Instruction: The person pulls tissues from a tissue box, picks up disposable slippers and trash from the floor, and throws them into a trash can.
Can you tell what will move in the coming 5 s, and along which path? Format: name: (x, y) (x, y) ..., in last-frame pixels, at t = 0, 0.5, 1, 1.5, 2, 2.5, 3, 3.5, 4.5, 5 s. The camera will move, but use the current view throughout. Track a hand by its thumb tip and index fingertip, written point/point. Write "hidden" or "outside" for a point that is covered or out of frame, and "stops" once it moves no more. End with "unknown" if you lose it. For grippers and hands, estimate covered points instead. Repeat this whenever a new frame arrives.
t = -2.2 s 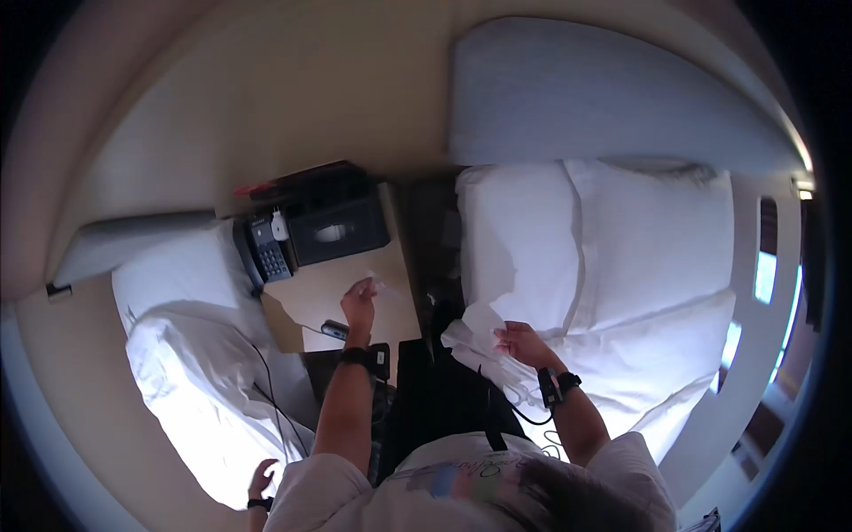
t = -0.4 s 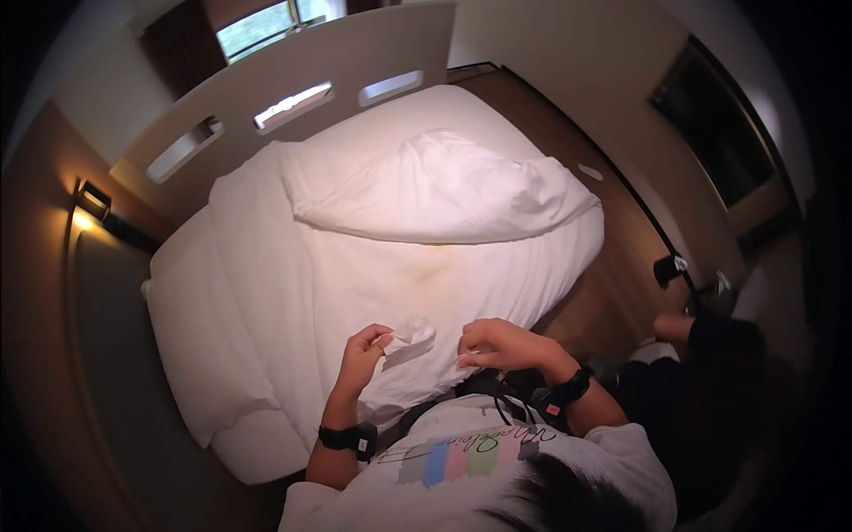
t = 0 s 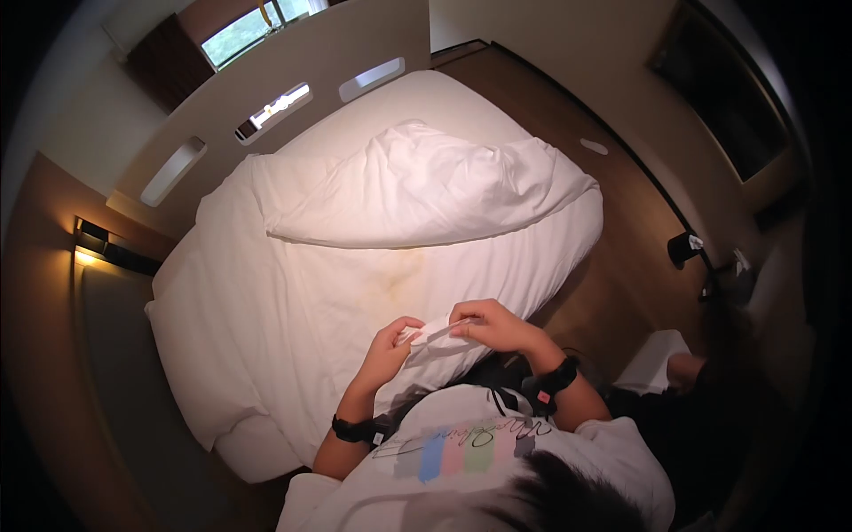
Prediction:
white paper tissues: (434, 332) (463, 314) (575, 252) (669, 208) (695, 205) (699, 154) (668, 88) (650, 71) (596, 123) (584, 134)
left hand: (420, 334)/(425, 334) (447, 316)/(454, 313) (577, 250)/(576, 252) (669, 203)/(664, 206) (690, 193)/(687, 198) (695, 153)/(689, 148) (663, 84)/(666, 77) (646, 70)/(644, 66) (594, 107)/(594, 111) (596, 108)/(597, 110)
right hand: (455, 335)/(457, 331) (483, 319)/(484, 308) (581, 251)/(583, 250) (673, 205)/(670, 211) (704, 203)/(700, 207) (703, 147)/(705, 153) (670, 88)/(672, 92) (653, 70)/(654, 72) (595, 125)/(595, 123) (585, 136)/(583, 135)

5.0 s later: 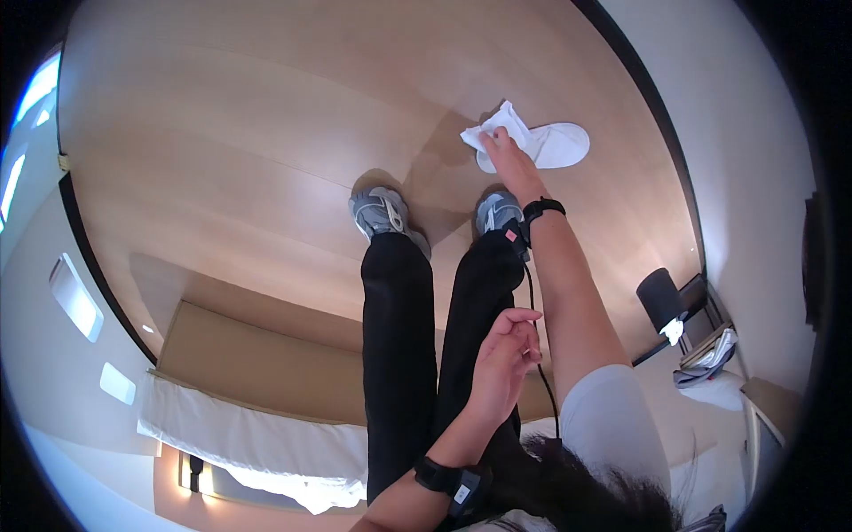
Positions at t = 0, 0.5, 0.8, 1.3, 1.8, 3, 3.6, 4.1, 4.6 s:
white paper tissues: (497, 129) (508, 138) (578, 190) hidden (678, 523) (681, 403) (681, 348) (690, 336) (686, 327)
white disposable slipper: (539, 146) (548, 151) (542, 198) hidden (680, 520) (689, 390) (684, 339) stops
left hand: (526, 332)/(538, 318) (511, 324)/(519, 308) (503, 382)/(511, 370) outside outside (724, 428)/(722, 425) (715, 398)/(713, 395) (707, 400)/(704, 398) (700, 401)/(697, 398)
right hand: (494, 159)/(489, 137) (503, 150)/(500, 148) (585, 219)/(585, 206) unknown

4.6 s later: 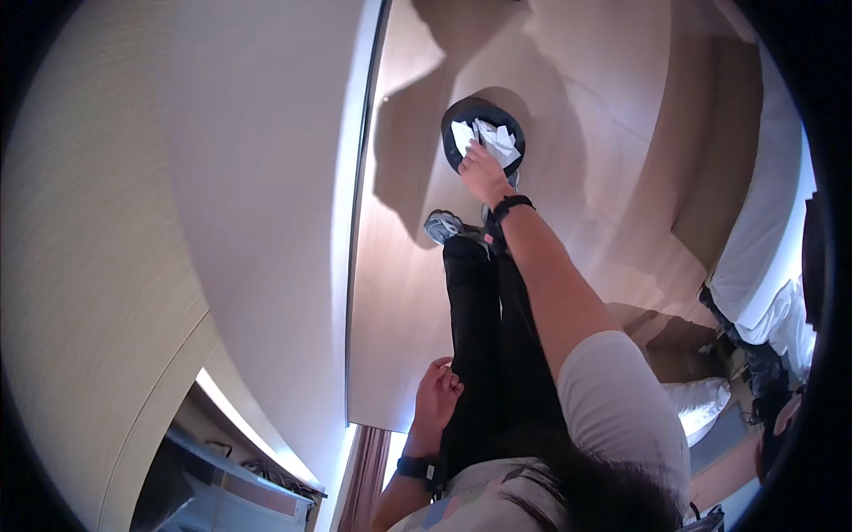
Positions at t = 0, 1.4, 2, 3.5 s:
left hand: (442, 370)/(449, 363) (551, 518)/(549, 517) (513, 522)/(512, 521) (517, 520)/(517, 520)
right hand: (468, 173)/(468, 166) (463, 509)/(467, 505) (437, 518)/(441, 516) (482, 525)/(484, 523)

